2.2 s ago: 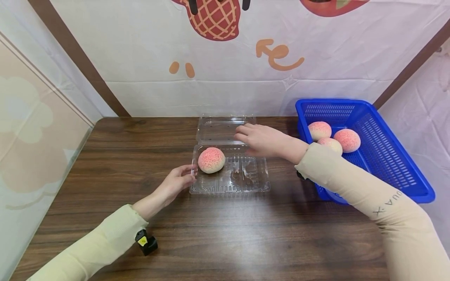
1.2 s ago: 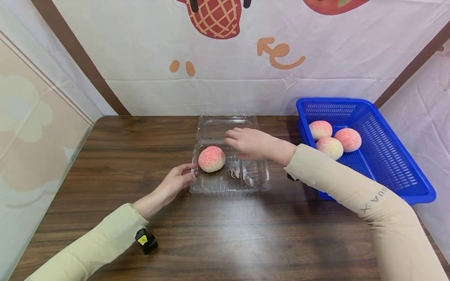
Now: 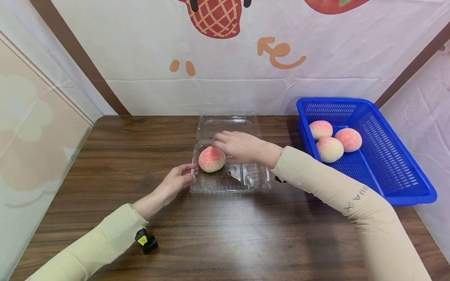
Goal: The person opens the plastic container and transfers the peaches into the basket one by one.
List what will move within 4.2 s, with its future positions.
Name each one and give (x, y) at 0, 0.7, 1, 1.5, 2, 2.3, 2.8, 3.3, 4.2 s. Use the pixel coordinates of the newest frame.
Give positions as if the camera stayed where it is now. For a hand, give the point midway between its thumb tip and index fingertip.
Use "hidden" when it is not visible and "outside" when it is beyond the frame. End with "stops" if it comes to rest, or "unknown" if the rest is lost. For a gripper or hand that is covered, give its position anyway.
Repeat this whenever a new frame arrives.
pink and yellow peach: (212, 159) (212, 159) (212, 159) (211, 160) (212, 162) (215, 164) (218, 166) (221, 162) (227, 152)
right hand: (211, 154) (205, 158) (204, 160) (201, 162) (201, 164) (204, 169) (206, 172) (210, 167) (211, 155)

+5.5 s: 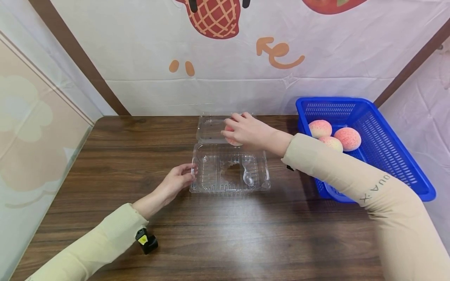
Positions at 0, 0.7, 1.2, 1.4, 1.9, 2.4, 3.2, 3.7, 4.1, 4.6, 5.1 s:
pink and yellow peach: (236, 134) (241, 129) (246, 126) (248, 125) (255, 123) (260, 121) (268, 120) (276, 118) (283, 117) (291, 115) (300, 114)
right hand: (224, 135) (231, 132) (234, 128) (237, 128) (243, 131) (244, 125) (253, 123) (261, 122) (268, 122) (277, 120) (287, 120)

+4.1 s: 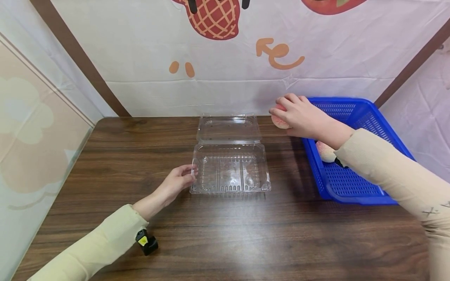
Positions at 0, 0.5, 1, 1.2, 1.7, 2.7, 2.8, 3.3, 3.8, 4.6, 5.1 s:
pink and yellow peach: (283, 117) (291, 116) (300, 115) (304, 114) (317, 114) (333, 118) (335, 119) (343, 123) (348, 127) (356, 139) (359, 150)
right hand: (268, 122) (277, 121) (287, 120) (290, 120) (302, 118) (317, 123) (319, 123) (325, 126) (330, 128) (338, 139) (341, 149)

